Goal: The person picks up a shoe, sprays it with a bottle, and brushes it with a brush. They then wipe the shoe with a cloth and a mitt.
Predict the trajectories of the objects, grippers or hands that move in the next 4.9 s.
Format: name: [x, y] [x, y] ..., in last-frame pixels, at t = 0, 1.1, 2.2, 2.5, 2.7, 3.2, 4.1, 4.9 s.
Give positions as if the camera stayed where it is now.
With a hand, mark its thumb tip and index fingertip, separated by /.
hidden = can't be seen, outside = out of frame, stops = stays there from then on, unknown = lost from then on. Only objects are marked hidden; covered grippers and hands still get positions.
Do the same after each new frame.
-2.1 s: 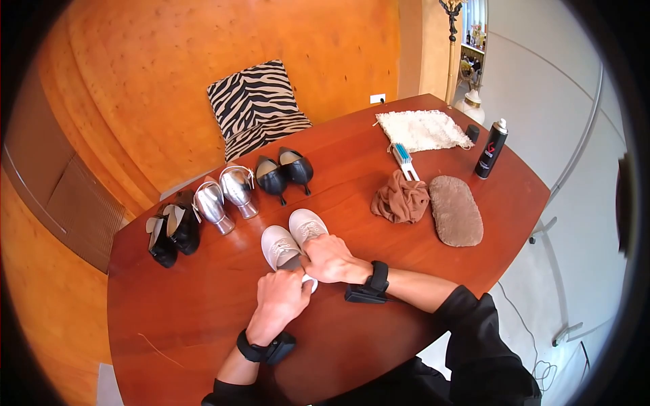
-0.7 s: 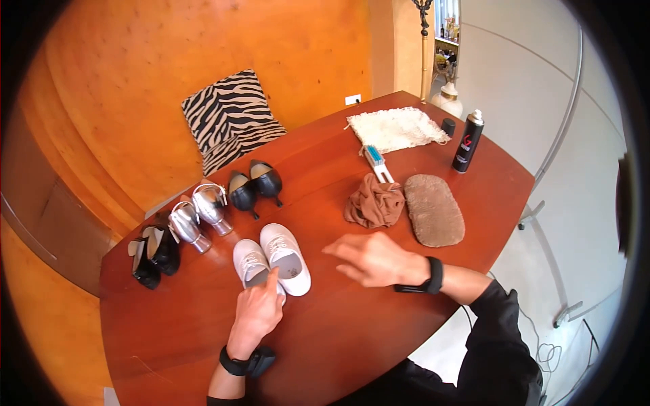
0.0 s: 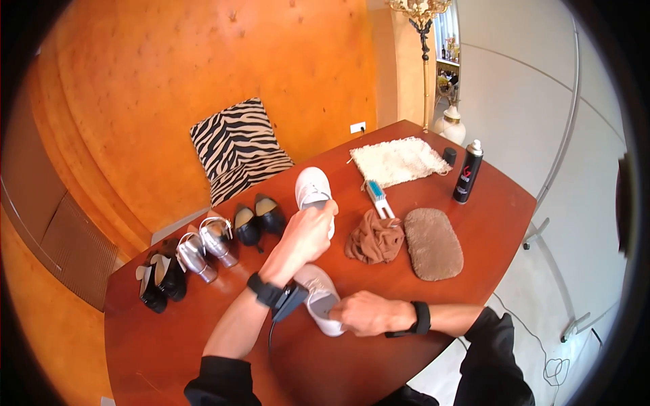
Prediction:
white lace-up sneaker: [321, 299] [329, 287] [253, 322] [259, 315] [255, 304] [252, 293] [229, 321] [260, 297]
black spray can: [467, 174] [468, 172] [298, 298] [278, 291] [279, 288] [274, 306] [274, 327] [264, 324]
left hand: [326, 229]/[330, 214] [360, 298]/[345, 299] [290, 341]/[270, 340] [280, 342]/[274, 338] [277, 345]/[272, 333] [293, 350]/[273, 324] [157, 318]/[228, 299] [315, 358]/[282, 338]
right hand: [347, 326]/[338, 319] [460, 160]/[484, 147] [283, 318]/[279, 290] [286, 303]/[247, 281] [289, 302]/[246, 275] [284, 321]/[241, 303] [283, 342]/[240, 338] [278, 336]/[233, 331]

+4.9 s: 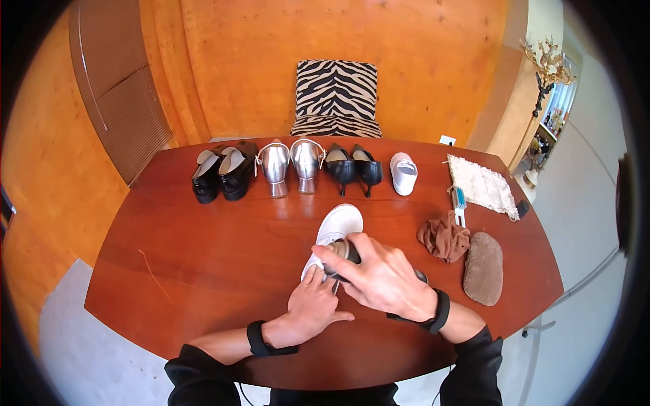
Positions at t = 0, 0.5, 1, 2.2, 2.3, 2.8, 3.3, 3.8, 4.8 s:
white lace-up sneaker: [333, 232] [337, 248] [333, 247] [336, 241] [335, 241] [336, 243] [337, 243] [340, 245] [345, 258]
black spray can: [342, 257] [382, 232] [534, 238] stops
white brush with blue bristles: [459, 205] [459, 205] [459, 205] [459, 205] [459, 205] [458, 203] [455, 137] [353, 219] [346, 233]
left hand: [350, 316]/[329, 282] [347, 317]/[328, 292] [345, 298]/[319, 286] [347, 281]/[331, 266] [347, 278]/[331, 264] [351, 288]/[336, 261] [348, 289]/[336, 261] [350, 288]/[337, 266] [348, 288]/[345, 268]
right hand: [351, 275]/[319, 247] [386, 250]/[367, 217] [538, 217]/[558, 208] [503, 206]/[507, 200] [476, 211]/[484, 208] [456, 220]/[461, 216] [455, 171]/[455, 177] [379, 236]/[376, 220] [373, 243]/[377, 234]

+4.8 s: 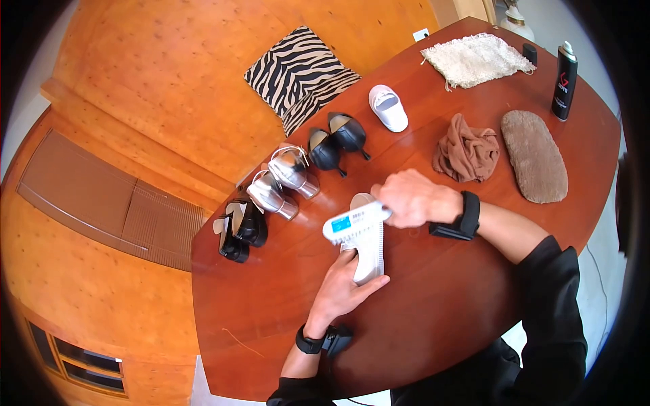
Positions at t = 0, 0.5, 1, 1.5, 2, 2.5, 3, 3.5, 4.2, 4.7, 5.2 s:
white lace-up sneaker: [368, 248] [361, 248] [360, 255] [362, 257] [359, 248] [343, 233] stops
white brush with blue bristles: [356, 221] [354, 226] [354, 238] [356, 237] [357, 219] [363, 238] [364, 243] [362, 267] [362, 259] [364, 269] [366, 246]
left hand: [385, 279]/[375, 257] [377, 276]/[369, 262] [376, 281]/[367, 260] [352, 282]/[361, 247] [306, 240]/[363, 245] [291, 235]/[345, 242] [281, 238]/[345, 246] [294, 235]/[346, 243] [305, 237]/[349, 246] [308, 238]/[355, 252] [306, 238]/[353, 252]
right hand: [389, 214]/[389, 200] [388, 226]/[391, 211] [393, 241]/[390, 221] [394, 242]/[392, 225] [393, 220]/[392, 207] [400, 232]/[393, 222] [394, 236]/[387, 223] [394, 252]/[387, 241] [392, 249]/[384, 235] [396, 256]/[389, 242] [399, 240]/[391, 226]

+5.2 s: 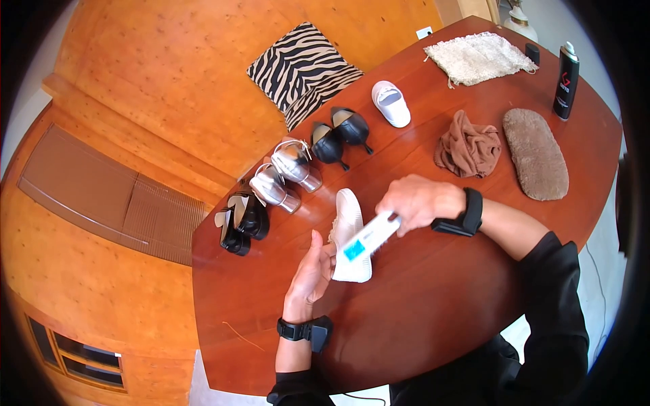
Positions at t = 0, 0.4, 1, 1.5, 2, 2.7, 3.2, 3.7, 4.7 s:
white lace-up sneaker: [348, 228] [349, 233] [349, 239] [347, 232] [348, 231] [348, 231] [346, 250] [348, 242] [342, 233]
white brush with blue bristles: [369, 239] [378, 206] [374, 212] [370, 255] [369, 252] [366, 233] [362, 230] [361, 218] [364, 199]
right hand: [401, 233]/[393, 219] [408, 206]/[402, 193] [404, 209]/[397, 197] [398, 244]/[391, 231] [401, 247]/[393, 232] [397, 232]/[391, 218] [395, 232]/[392, 214] [393, 227]/[393, 211] [388, 220]/[395, 202]

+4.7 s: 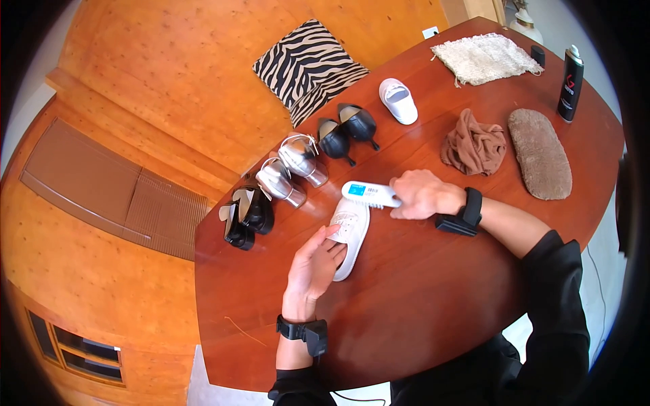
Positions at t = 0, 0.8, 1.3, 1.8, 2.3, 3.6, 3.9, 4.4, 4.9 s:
white lace-up sneaker: [349, 227] [350, 235] [349, 232] [352, 226] [355, 229] [346, 247] [343, 244] [345, 248] [354, 252]
white brush with blue bristles: [371, 194] [363, 211] [361, 213] [367, 193] [375, 178] [365, 220] [362, 210] [367, 212] [356, 232]
left hand: [320, 230]/[339, 230] [394, 254]/[370, 235] [374, 244]/[361, 239] [372, 255]/[349, 238] [373, 270]/[355, 250] [374, 250]/[366, 250] [365, 254]/[358, 246] [366, 260]/[362, 249] [375, 253]/[376, 241]
right hand: [395, 215]/[402, 197] [389, 224]/[394, 207] [392, 215]/[395, 204] [390, 206]/[397, 188] [396, 188]/[403, 174] [399, 207]/[394, 198] [400, 206]/[396, 195] [396, 200]/[391, 193] [391, 210]/[388, 199]

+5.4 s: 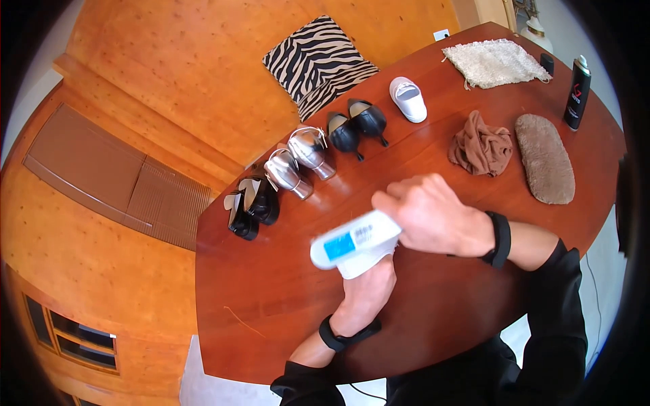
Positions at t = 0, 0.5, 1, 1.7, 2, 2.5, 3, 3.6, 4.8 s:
white lace-up sneaker: [363, 258] [345, 232] [353, 248] [355, 240] [344, 235] [350, 239] [351, 238] [343, 238] [356, 231]
white brush with blue bristles: [355, 239] [360, 243] [367, 217] [383, 201] [358, 245] [377, 205] [385, 199] [358, 249] [374, 197]
left hand: [379, 259]/[386, 239] [384, 249]/[385, 237] [392, 249]/[385, 236] [393, 252]/[380, 245] [397, 252]/[384, 243] [393, 251]/[368, 250] [399, 254]/[369, 258] [402, 258]/[380, 249] [394, 256]/[368, 245]
right hand: [393, 218]/[394, 208] [402, 230]/[393, 218] [403, 210]/[394, 204] [411, 200]/[408, 192] [397, 233]/[394, 222] [409, 196]/[402, 193] [412, 190]/[404, 185] [392, 223]/[391, 217] [406, 194]/[401, 186]

